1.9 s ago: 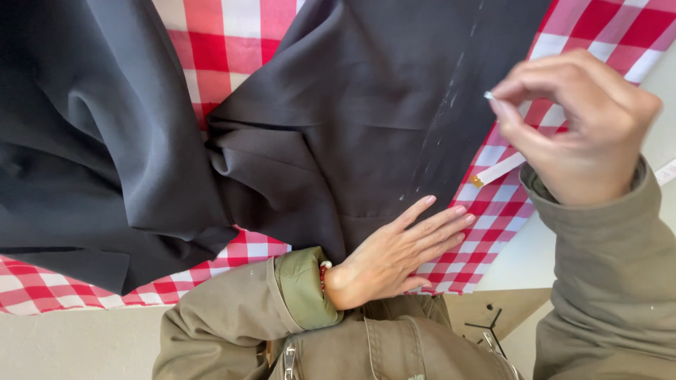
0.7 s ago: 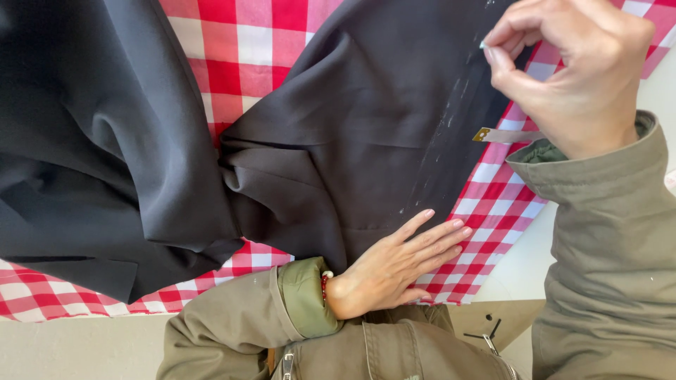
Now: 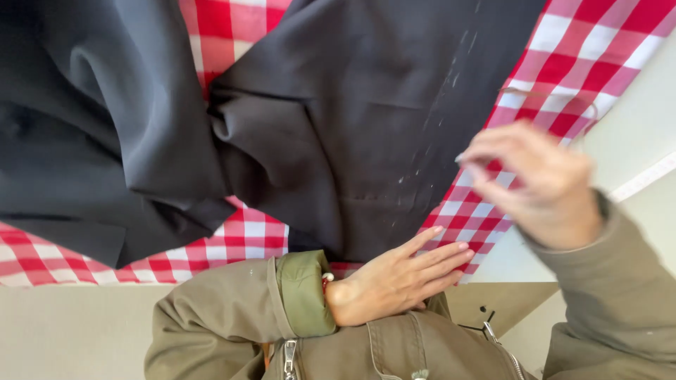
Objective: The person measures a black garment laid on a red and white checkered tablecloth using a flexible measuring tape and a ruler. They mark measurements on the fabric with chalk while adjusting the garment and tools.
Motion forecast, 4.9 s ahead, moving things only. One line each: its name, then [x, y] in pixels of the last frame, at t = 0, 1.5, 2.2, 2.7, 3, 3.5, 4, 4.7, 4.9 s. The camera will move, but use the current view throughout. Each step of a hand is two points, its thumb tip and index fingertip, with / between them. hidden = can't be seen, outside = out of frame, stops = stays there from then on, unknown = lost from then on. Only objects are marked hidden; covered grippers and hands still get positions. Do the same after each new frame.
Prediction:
small piece of white tailor's chalk: [459, 159] [419, 209] [490, 169] [511, 168] [511, 168] [511, 168] [511, 168] [502, 154] hidden
pale pink measuring tape with brass tip: [591, 111] [591, 111] [591, 111] [591, 111] outside [670, 329] [639, 310] [653, 312] [643, 308]
left hand: [423, 307]/[465, 268] [404, 313]/[425, 259] [423, 320]/[444, 280] [419, 310]/[431, 272] [399, 244]/[406, 202] [398, 232]/[409, 196] [404, 243]/[418, 203] stops
right hand: [473, 164]/[472, 155] [430, 204]/[427, 203] [493, 169]/[500, 164] [526, 106]/[555, 73] [563, 101]/[578, 99] [455, 206]/[454, 199] [441, 199]/[449, 192] [501, 155]/[506, 151] [493, 163]/[490, 165]

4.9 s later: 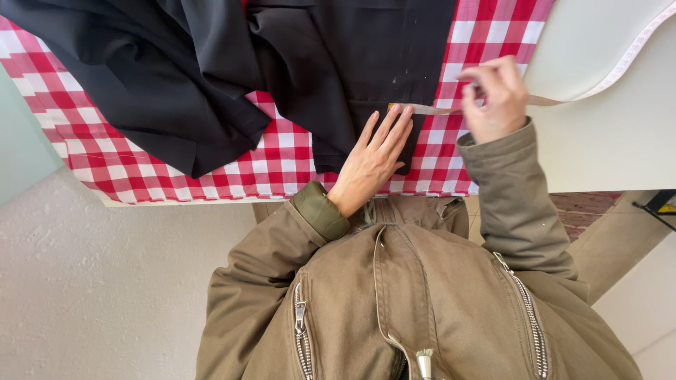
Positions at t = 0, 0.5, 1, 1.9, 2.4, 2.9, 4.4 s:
small piece of white tailor's chalk: hidden hidden hidden hidden hidden [427, 115] [429, 98]
pale pink measuring tape with brass tip: [544, 101] [522, 101] [525, 101] [520, 95] [517, 97] [520, 97] [521, 101]
right hand: [475, 81]/[470, 80] [426, 99]/[402, 73] [460, 104]/[454, 105] [427, 100]/[445, 100] [425, 100]/[445, 98] [433, 115]/[450, 101] [429, 94]/[440, 96]

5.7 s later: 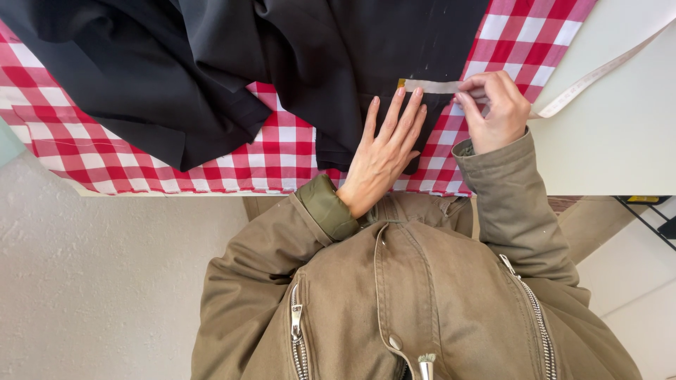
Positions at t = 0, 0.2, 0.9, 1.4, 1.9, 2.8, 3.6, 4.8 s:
small piece of white tailor's chalk: [456, 97] [459, 97] [463, 105] [463, 105] [464, 102] [417, 83] [402, 74] [399, 90]
pale pink measuring tape with brass tip: [547, 112] [553, 114] [545, 109] [542, 106] [543, 104] [516, 90] [510, 84] [497, 89]
left hand: [418, 153]/[423, 102] [417, 153]/[423, 103] [419, 150]/[428, 115] [421, 147]/[428, 114] [417, 146]/[429, 115] [416, 148]/[430, 119] [403, 144]/[417, 107] [401, 133]/[411, 109]
right hand: [460, 92]/[465, 87] [463, 89]/[469, 86] [465, 102]/[477, 102] [465, 101]/[475, 101] [466, 101]/[476, 94] [426, 87]/[433, 69] [410, 79]/[409, 65] [408, 92]/[422, 88]

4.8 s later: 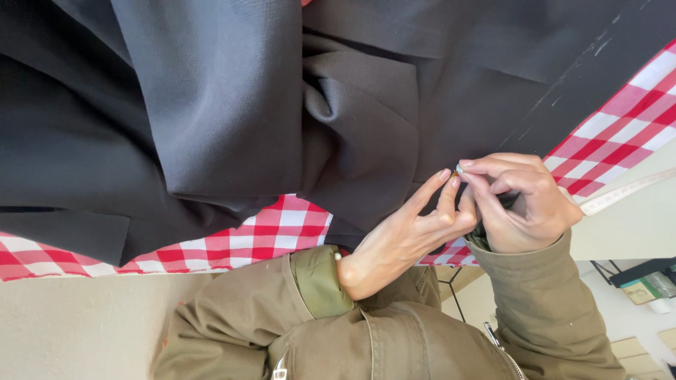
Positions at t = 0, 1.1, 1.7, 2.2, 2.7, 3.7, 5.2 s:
small piece of white tailor's chalk: [459, 169] [539, 191] [557, 177] [566, 171] [574, 169] [580, 171] [505, 134]
pale pink measuring tape with brass tip: [597, 205] [541, 179] [554, 163] [563, 157] [570, 153] [567, 157] [631, 195]
left hand: [440, 209]/[464, 188] [456, 222]/[505, 187] [488, 260]/[523, 226] [481, 265]/[521, 236] [477, 233]/[524, 191] [481, 227]/[519, 169] [470, 229]/[498, 181]
right hand: [469, 171]/[501, 183] [543, 191]/[570, 195] [560, 177]/[595, 179] [567, 170]/[605, 172] [574, 169]/[616, 170] [578, 172]/[619, 172] [513, 136]/[549, 140]

